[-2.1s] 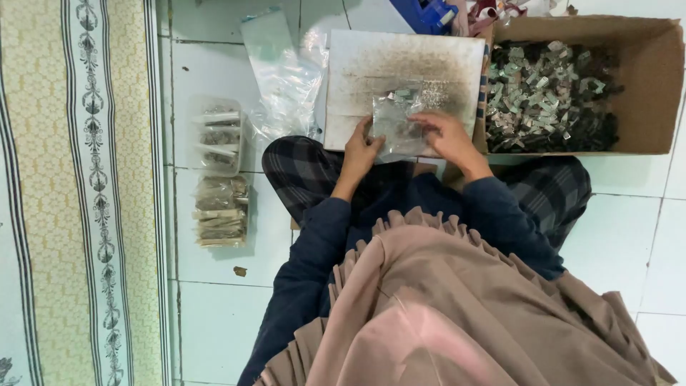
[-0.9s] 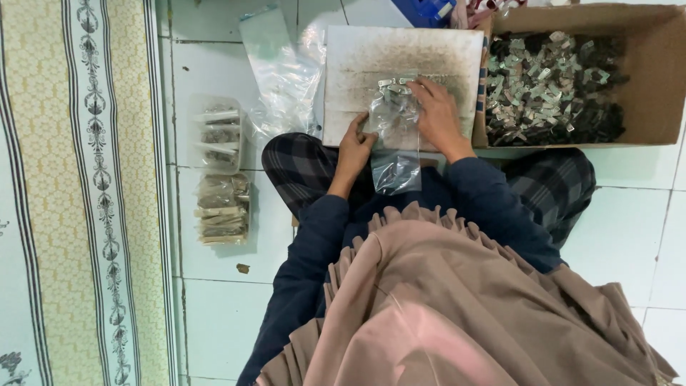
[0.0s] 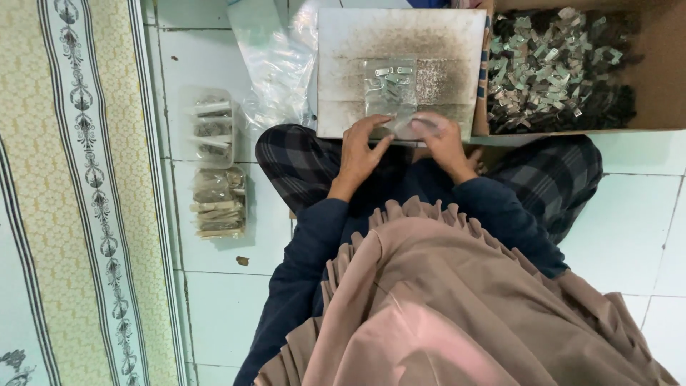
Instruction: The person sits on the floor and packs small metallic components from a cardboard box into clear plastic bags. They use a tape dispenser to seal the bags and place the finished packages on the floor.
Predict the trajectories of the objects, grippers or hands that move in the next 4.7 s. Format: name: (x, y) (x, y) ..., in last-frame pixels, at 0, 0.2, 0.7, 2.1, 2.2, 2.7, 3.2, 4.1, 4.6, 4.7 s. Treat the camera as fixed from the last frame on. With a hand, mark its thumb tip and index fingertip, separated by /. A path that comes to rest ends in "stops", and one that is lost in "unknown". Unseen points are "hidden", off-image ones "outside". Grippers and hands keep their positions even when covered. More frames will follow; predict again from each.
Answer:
left hand: (393, 136)/(390, 118) (379, 121)/(379, 125) (392, 141)/(380, 105) (380, 136)/(394, 116) (381, 134)/(396, 111) (383, 133)/(386, 119) (368, 113)/(371, 97) (375, 118)/(376, 112) (369, 108)/(378, 106) (373, 111)/(378, 107)
right hand: (409, 123)/(410, 116) (406, 118)/(410, 107) (412, 126)/(409, 104) (397, 143)/(393, 123) (394, 142)/(392, 121) (406, 128)/(404, 121) (406, 109)/(407, 96) (407, 111)/(410, 109) stops

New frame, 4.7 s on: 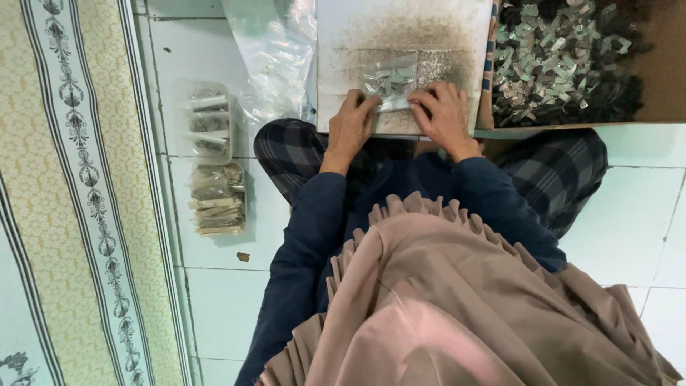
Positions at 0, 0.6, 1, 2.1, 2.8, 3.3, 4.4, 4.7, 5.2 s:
clear plastic bag of metal pieces: (390, 87) (389, 81) (390, 72) (389, 71) (389, 69) (386, 70) (262, 131) (217, 145) (192, 124)
left hand: (374, 108)/(380, 104) (379, 93)/(373, 93) (376, 90)/(388, 84) (364, 89)/(384, 78) (365, 87)/(384, 77) (372, 85)/(382, 82) (270, 119)/(267, 115) (213, 132)/(207, 130) (204, 128)/(186, 120)
right hand: (409, 106)/(412, 100) (405, 84)/(415, 83) (405, 68)/(418, 74) outside outside (397, 78)/(401, 72) (274, 140)/(275, 146) (220, 150)/(222, 155) (241, 118)/(233, 116)

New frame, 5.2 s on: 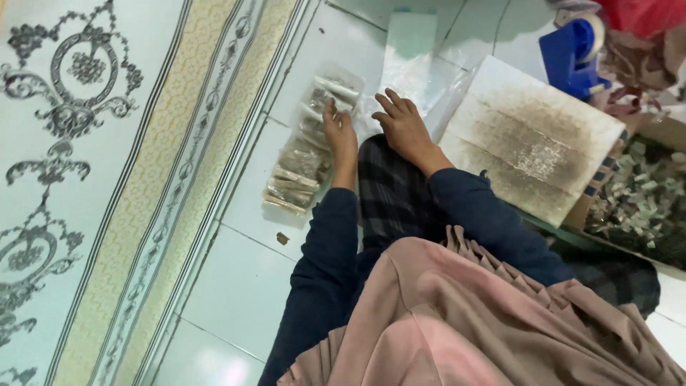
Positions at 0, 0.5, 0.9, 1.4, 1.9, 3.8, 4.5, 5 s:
brown cloth rag: (639, 59) (639, 59) (672, 41) outside outside hidden hidden hidden
left hand: (343, 113)/(328, 98) (565, 111)/(568, 89) (599, 136)/(602, 126) (593, 136)/(595, 138) outside unknown
right hand: (380, 120)/(374, 115) (570, 129)/(580, 111) (622, 80)/(631, 71) outside outside/(683, 192) outside (615, 200)/(618, 184) (613, 205)/(634, 190)

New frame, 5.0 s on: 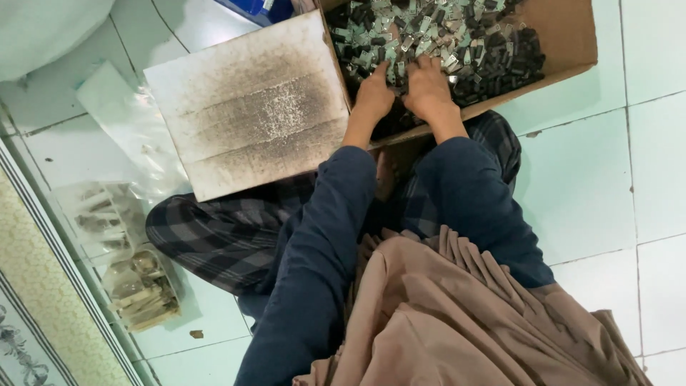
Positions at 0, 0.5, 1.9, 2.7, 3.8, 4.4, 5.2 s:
handful of small metal pieces: hidden (404, 73) (415, 81) (407, 88) (411, 82) stops
left hand: (386, 93)/(387, 61) (383, 63)/(386, 54) (411, 77)/(409, 59) (409, 72)/(406, 66) (408, 75)/(405, 65) (408, 76)/(407, 57) (409, 74)/(410, 63)
right hand: (406, 100)/(412, 71) (403, 85)/(398, 76) (427, 68)/(436, 44) (408, 78)/(413, 72) (419, 68)/(420, 69) (417, 70)/(417, 70) (415, 72)/(414, 62)

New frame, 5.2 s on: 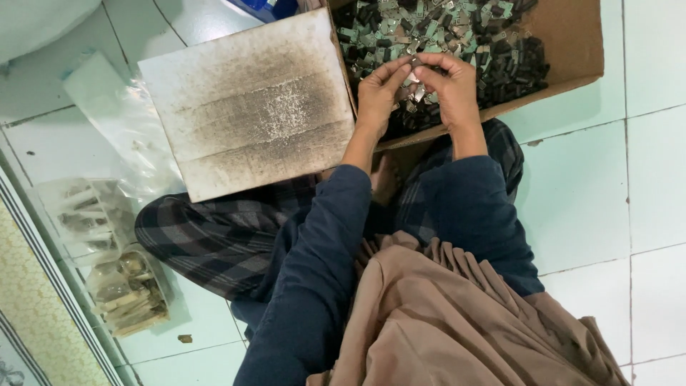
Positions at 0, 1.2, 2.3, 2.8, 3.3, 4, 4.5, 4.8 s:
handful of small metal pieces: (412, 79) (387, 81) (222, 98) stops
handful of small metal pieces: hidden hidden hidden hidden (395, 63) (396, 62) (395, 53) (397, 48)
left hand: (409, 69)/(411, 58) (357, 57)/(388, 56) (354, 65)/(363, 47) (390, 76)/(392, 51) (386, 71)/(391, 52) (386, 39)/(403, 41) (381, 34)/(397, 30) (381, 32)/(399, 26)
right hand: (416, 67)/(415, 57) (399, 63)/(395, 57) (376, 48)/(369, 39) (406, 78)/(413, 48) (403, 81)/(402, 61) (407, 47)/(403, 41) (424, 43)/(419, 18) (423, 49)/(423, 13)

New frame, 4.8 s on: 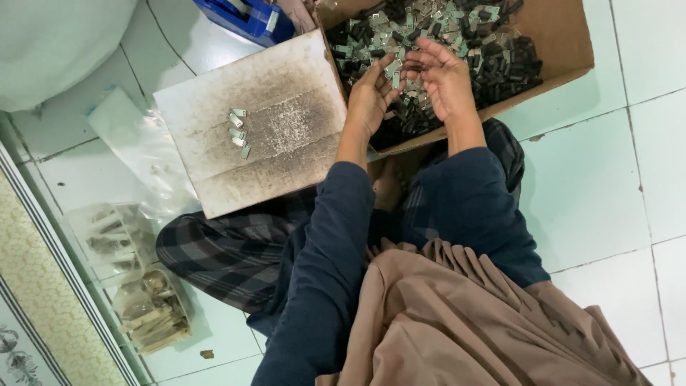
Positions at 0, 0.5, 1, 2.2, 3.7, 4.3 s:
handful of small metal pieces: (394, 73) (395, 71) (377, 77) (247, 127) stops
handful of small metal pieces: hidden hidden hidden hidden (385, 69) (396, 55)
left hand: (378, 62)/(394, 55) (383, 62)/(395, 54) (358, 71)/(372, 62) (393, 64)/(397, 54) (369, 62)/(374, 53) (388, 57)/(386, 41)
right hand: (418, 74)/(416, 42) (414, 69)/(415, 41) (391, 68)/(389, 49) (411, 58)/(408, 47) (389, 75)/(387, 67) (406, 54)/(405, 33)

